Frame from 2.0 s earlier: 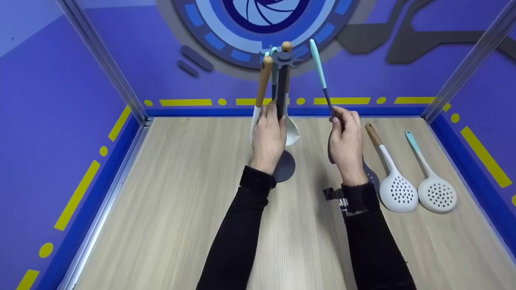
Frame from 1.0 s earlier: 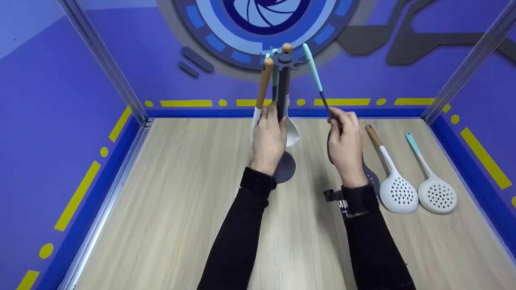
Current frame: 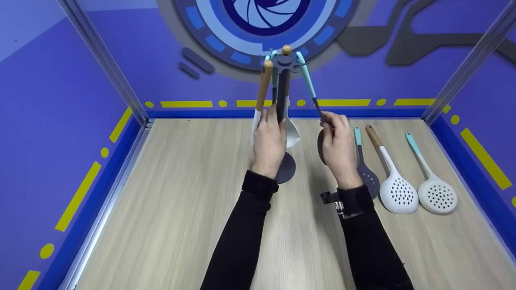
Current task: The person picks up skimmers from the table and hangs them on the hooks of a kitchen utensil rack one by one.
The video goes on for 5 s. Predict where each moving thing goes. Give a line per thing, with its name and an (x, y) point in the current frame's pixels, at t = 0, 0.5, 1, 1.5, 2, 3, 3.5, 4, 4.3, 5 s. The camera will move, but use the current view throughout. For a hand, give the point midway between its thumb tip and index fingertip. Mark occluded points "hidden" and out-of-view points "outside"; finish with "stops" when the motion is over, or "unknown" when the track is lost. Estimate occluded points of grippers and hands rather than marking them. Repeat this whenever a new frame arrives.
left hand: (284, 115) (284, 125) (279, 131) (281, 131) (285, 129) stops
right hand: (325, 122) (319, 125) (317, 126) (317, 126) (319, 128) (317, 129) (317, 130) (330, 132) (338, 138) (350, 149)

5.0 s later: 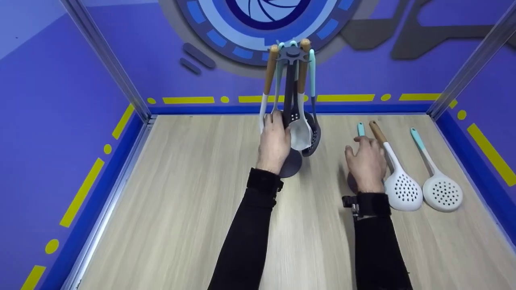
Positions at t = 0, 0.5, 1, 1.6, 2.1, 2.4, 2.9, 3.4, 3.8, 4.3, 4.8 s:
dark gray skimmer with teal handle: (363, 157) (363, 157) (369, 158) (371, 151) (374, 135) (377, 125) (383, 118) (387, 112) (389, 110) (378, 112) (366, 115)
right hand: (354, 145) (364, 151) (366, 159) (368, 156) (373, 143) (375, 136) (377, 131) (378, 129) (376, 129) (366, 130) (353, 135)

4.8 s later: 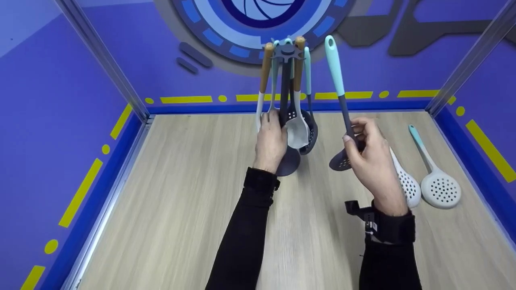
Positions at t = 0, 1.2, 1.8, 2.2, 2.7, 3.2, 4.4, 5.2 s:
dark gray skimmer with teal handle: (345, 112) (328, 120) (325, 119) (319, 119) (315, 116) (311, 114) (309, 112) (309, 111)
right hand: (349, 132) (338, 141) (332, 140) (325, 138) (318, 138) (315, 138) (314, 135) (336, 130)

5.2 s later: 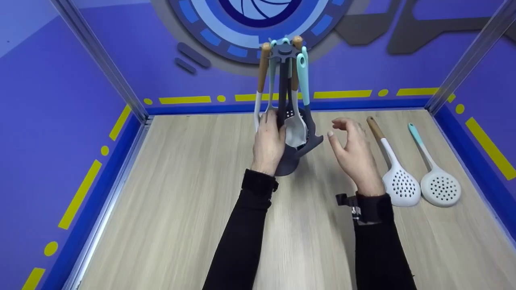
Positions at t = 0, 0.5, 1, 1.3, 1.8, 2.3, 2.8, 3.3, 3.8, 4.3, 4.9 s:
white skimmer with wooden handle: (393, 160) (393, 160) (393, 160) (393, 160) (393, 160) (393, 161) (392, 161) (392, 159) (386, 147) (379, 139) (369, 129)
right hand: (334, 130) (353, 130) (370, 133) (376, 137) (382, 145) (385, 150) (386, 153) (392, 157) (389, 148) (383, 141) (371, 134)

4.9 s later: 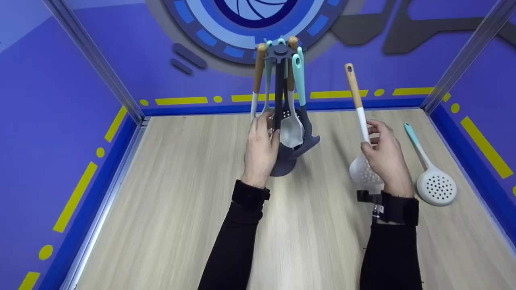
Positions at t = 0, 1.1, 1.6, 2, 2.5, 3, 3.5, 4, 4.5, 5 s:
white skimmer with wooden handle: (364, 130) (342, 120) (330, 118) (317, 122) (287, 132) (271, 139) (271, 139) (266, 137) (261, 132) (258, 131)
left hand: (278, 125) (278, 134) (277, 136) (276, 137) (278, 138) (270, 135) (271, 135) (268, 133) (264, 130) (259, 129)
right hand: (367, 134) (343, 132) (333, 134) (321, 139) (296, 151) (282, 159) (280, 159) (292, 153) (302, 146) (310, 141)

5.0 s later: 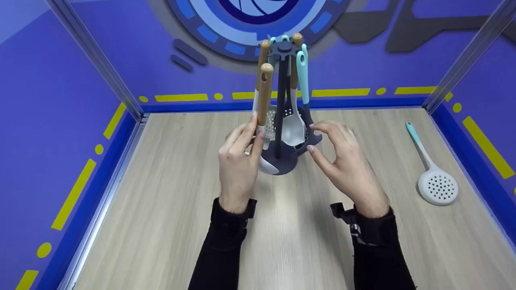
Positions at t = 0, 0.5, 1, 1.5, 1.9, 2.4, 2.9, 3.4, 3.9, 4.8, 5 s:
white skimmer with wooden handle: (260, 129) (253, 120) (250, 113) (248, 113) (254, 114) (261, 112) stops
left hand: (262, 127) (256, 119) (252, 109) (252, 107) (257, 107) (265, 107) (266, 109) (265, 117) (258, 131) (249, 148) (248, 151)
right hand: (313, 140) (313, 141) (315, 143) (320, 143) (322, 142) (321, 143) (329, 142) (342, 140) (361, 138) (387, 144) (393, 146)

